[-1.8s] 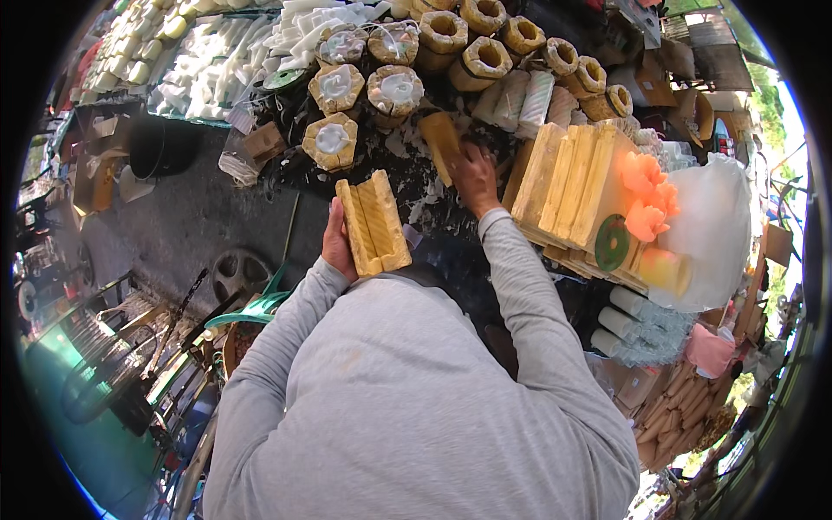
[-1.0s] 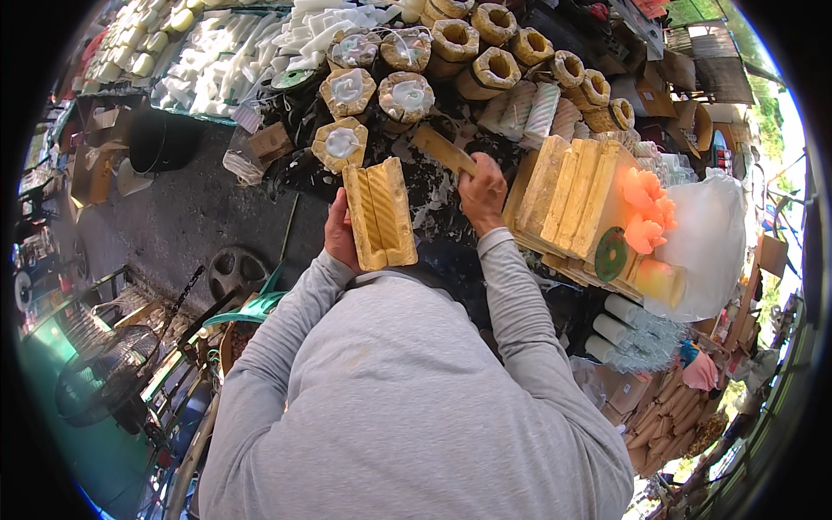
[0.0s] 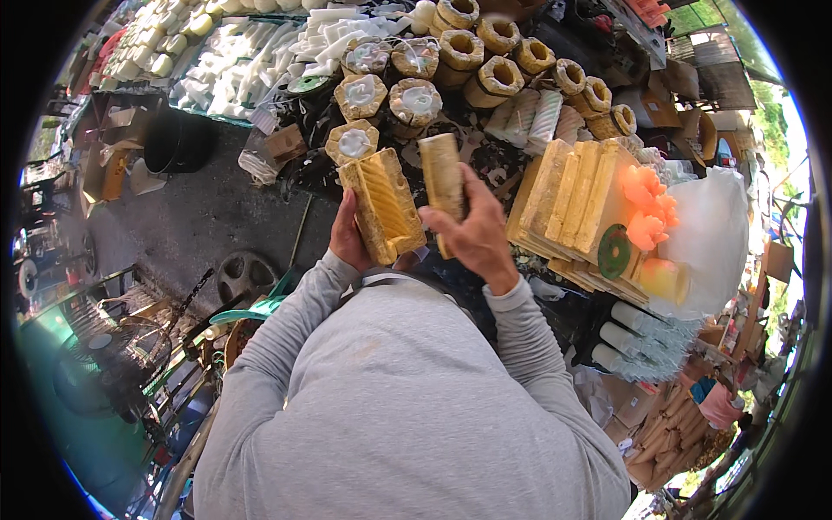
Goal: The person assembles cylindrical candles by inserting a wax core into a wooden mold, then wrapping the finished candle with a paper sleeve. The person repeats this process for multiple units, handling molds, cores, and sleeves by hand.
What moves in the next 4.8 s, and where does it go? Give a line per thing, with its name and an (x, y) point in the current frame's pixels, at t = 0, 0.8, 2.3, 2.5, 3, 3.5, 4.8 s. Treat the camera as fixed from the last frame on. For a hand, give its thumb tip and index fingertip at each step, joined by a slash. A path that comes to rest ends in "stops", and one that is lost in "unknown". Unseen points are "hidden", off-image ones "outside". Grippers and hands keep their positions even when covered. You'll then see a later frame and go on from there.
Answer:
yellow two-section mold body: (381, 205) (400, 206) (417, 194) (419, 191) (420, 193) (422, 196) (416, 183)
yellow mold section: (442, 182) (421, 212) (437, 195) (438, 192) (439, 193) (442, 193) hidden
left hand: (343, 187)/(384, 176) (406, 226)/(388, 187) (425, 225)/(399, 168) (427, 226)/(401, 166) (426, 223)/(399, 167) (425, 224)/(402, 168) (434, 208)/(420, 161)
right hand: (425, 211)/(450, 169) (395, 253)/(419, 189) (480, 169)/(489, 144) (468, 177)/(480, 158) (483, 166)/(492, 156) (490, 198)/(495, 171) (406, 183)/(403, 136)

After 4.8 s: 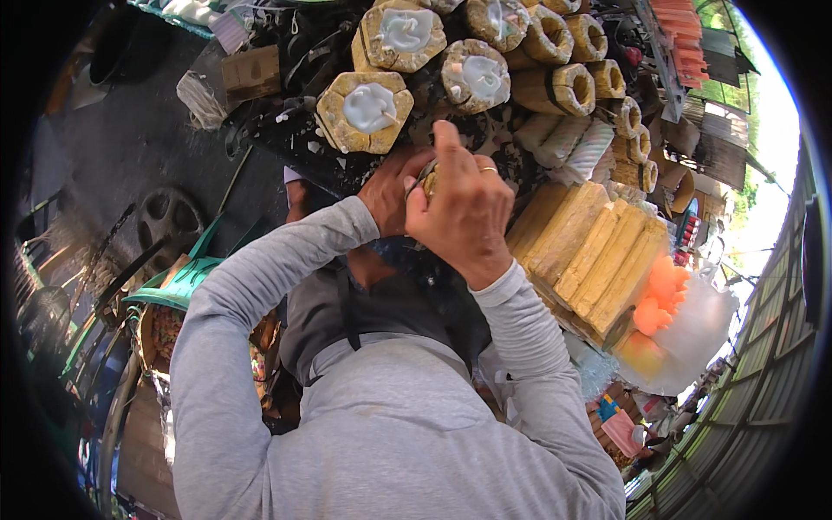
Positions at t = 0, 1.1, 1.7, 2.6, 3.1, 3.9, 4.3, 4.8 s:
yellow two-section mold body: (426, 182) (427, 234) (415, 169) (425, 183) (425, 183) (425, 183) (425, 183) (439, 212)
yellow mold section: hidden (438, 229) (423, 168) (443, 186) (443, 186) (443, 186) (443, 186) (446, 198)
black rubber band: hidden (410, 177) hidden hidden hidden hidden hidden (390, 188)
black rubber band: hidden hidden hidden (502, 192) (421, 216) (405, 207) (417, 208) (436, 210)
left hand: (430, 211)/(435, 149) (423, 212)/(422, 197) (378, 143)/(423, 168) (385, 258)/(381, 225) (384, 220)/(389, 195) (376, 157)/(384, 153) (369, 154)/(364, 151) (398, 207)/(366, 165)
right hand: (418, 182)/(443, 119) (428, 287)/(453, 208) (392, 197)/(436, 148) (488, 200)/(487, 200) (438, 205)/(450, 201) (428, 135)/(420, 137) (439, 147)/(439, 150) (457, 254)/(504, 190)

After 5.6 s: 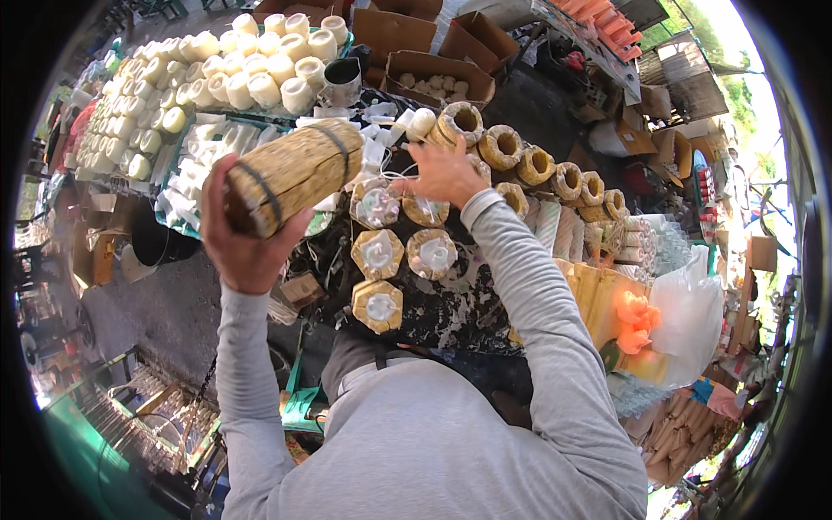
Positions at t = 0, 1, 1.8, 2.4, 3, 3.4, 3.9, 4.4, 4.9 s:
yellow two-section mold body: (293, 175) (423, 151) stops
yellow mold section: (293, 159) (434, 154) stops
black rubber band: hidden hidden (429, 270) (459, 304) hidden hidden hidden hidden hidden
yellow mold section: (449, 261) (449, 261) (457, 286) (463, 312) (446, 321) (438, 308) (448, 301) (430, 315) (452, 309)
yellow mold section: (413, 261) (413, 261) (428, 287) (445, 309) (430, 316) (417, 303) (432, 297) (416, 313) (422, 305)
yellow mold section: (432, 234) (432, 234) (442, 262) (454, 295) (443, 305) (430, 289) (442, 294) (426, 292) (442, 286)
white spiral candle with colored flecks: (433, 253) (433, 253) (448, 285) hidden hidden (430, 341) (427, 324) (424, 307) (437, 300)
left hand: (302, 210)/(237, 157) (405, 174)/(432, 130) (456, 355)/(465, 332) (449, 339)/(431, 293) (427, 348)/(413, 302) (435, 313)/(430, 311) (434, 287)/(447, 302) (423, 275)/(439, 284) (412, 285)/(432, 293)
right hand: (396, 176)/(416, 156) (452, 202)/(467, 185) (420, 305)/(460, 251) (452, 323)/(463, 294) (478, 257)/(471, 264) (456, 307)/(465, 286) (423, 348)/(427, 331) (457, 300)/(455, 300) (445, 312)/(453, 282)

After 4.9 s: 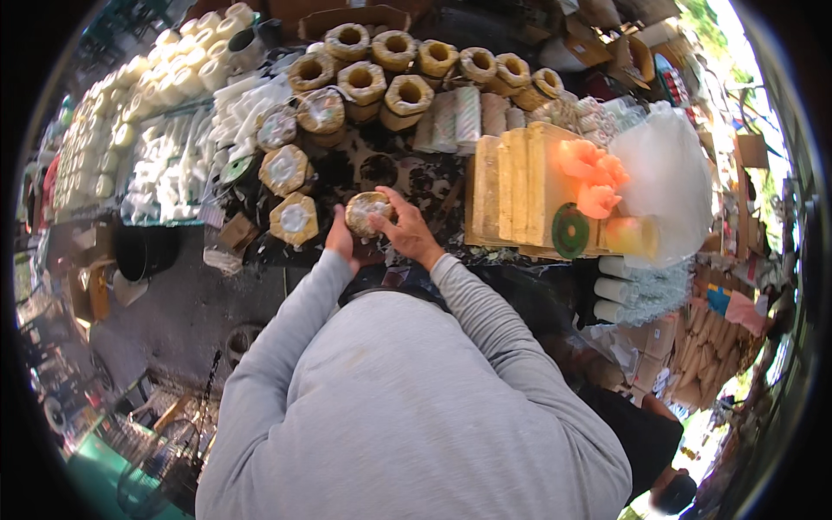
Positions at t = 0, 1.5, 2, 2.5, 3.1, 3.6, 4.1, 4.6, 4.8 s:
yellow mold section: (386, 218) (380, 218) (379, 217) (382, 217) (388, 212) (392, 233) (422, 191) (400, 184) (400, 184)
yellow mold section: (354, 221) (353, 221) (354, 221) (356, 222) (359, 225) (362, 228) (358, 242) (366, 231) (358, 246)
yellow mold section: (369, 196) (369, 194) (368, 194) (370, 193) (377, 199) (375, 203) (373, 214) (393, 212) (403, 222)
white spiral candle with colored flecks: (368, 212) (364, 211) (363, 211) (366, 210) (374, 214) (368, 220) (361, 228) (383, 239) (391, 241)
left hand: (344, 205)/(371, 213) (373, 235)/(357, 184) (375, 234)/(358, 184) (386, 240)/(355, 183) (361, 236)/(377, 186) (364, 245)/(368, 186) (352, 233)/(329, 192) (374, 213)/(357, 200) (340, 223)/(351, 222)
right hand: (373, 218)/(380, 190) (393, 234)/(403, 240) (391, 229)/(398, 239) (410, 209)/(416, 215) (378, 215)/(385, 203) (392, 233)/(397, 220) (423, 211)/(431, 199) (384, 224)/(387, 217) (397, 223)/(385, 238)

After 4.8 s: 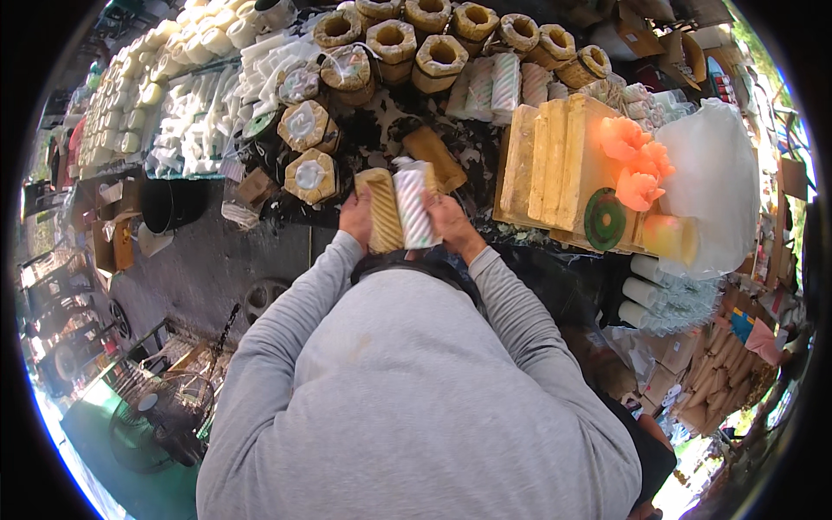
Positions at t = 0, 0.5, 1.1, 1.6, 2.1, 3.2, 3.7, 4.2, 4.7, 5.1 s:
yellow mold section: (378, 209) (384, 186) (364, 178) stops
yellow mold section: (428, 188) (445, 175) (412, 176) (397, 178) (386, 197) (382, 159) (353, 143) stops
white spiral candle with colored flecks: (413, 207) (427, 194) (402, 201) (383, 184) (418, 198) (449, 180) (436, 184) (371, 191) (318, 209) (245, 249)
left hand: (363, 184)/(375, 185) (387, 179)/(369, 171) (397, 175)/(406, 178) (389, 163)/(399, 169) (374, 164)/(402, 158) (394, 175)/(389, 149) (426, 172)/(404, 130) (362, 238)/(386, 187) (322, 259)/(345, 205) (218, 239)/(256, 223)
right hand: (422, 189)/(409, 204) (431, 186)/(428, 173) (396, 199)/(403, 171) (374, 208)/(398, 176) (441, 162)/(407, 172) (479, 138)/(430, 156) (476, 136)/(427, 142) (396, 168)/(390, 157) (352, 140)/(349, 149) (399, 132)/(405, 112)

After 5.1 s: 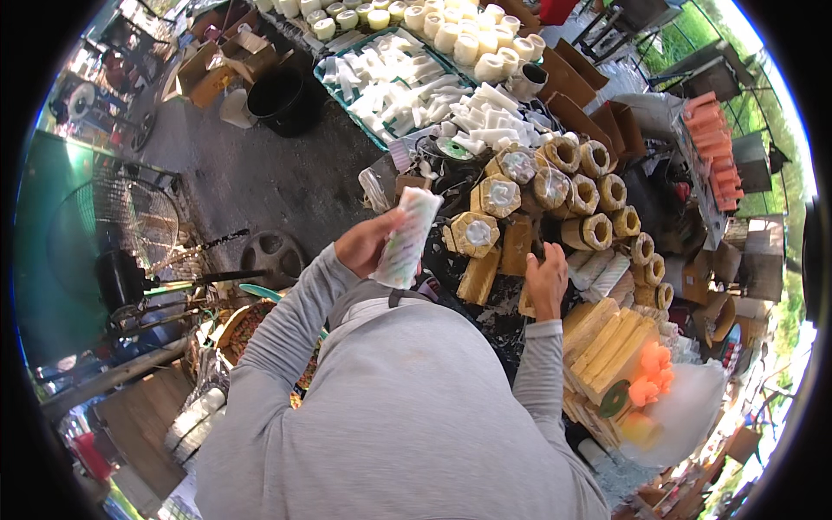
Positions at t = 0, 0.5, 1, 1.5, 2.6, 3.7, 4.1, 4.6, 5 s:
white spiral candle with colored flecks: (406, 238) (327, 156) (246, 118) (209, 134) (235, 123) (237, 121) (243, 119) (233, 88) (217, 50)
small white wax bit: hidden hidden hidden hidden hidden hidden hidden (241, 67) (217, 37)
left hand: (397, 209)/(425, 227) (304, 133)/(332, 127) (233, 107)/(247, 102) (202, 127)/(209, 131) (234, 117)/(239, 126) (236, 115)/(242, 125) (241, 112)/(247, 123) (225, 92)/(238, 84) (214, 47)/(228, 47)
right hand: (537, 254)/(549, 245) (334, 179)/(343, 151) (235, 131)/(236, 110) (248, 110)/(256, 109) (310, 134)/(309, 122) (320, 133)/(313, 128) (304, 129)/(303, 127) (235, 69)/(241, 69) (213, 38)/(214, 39)

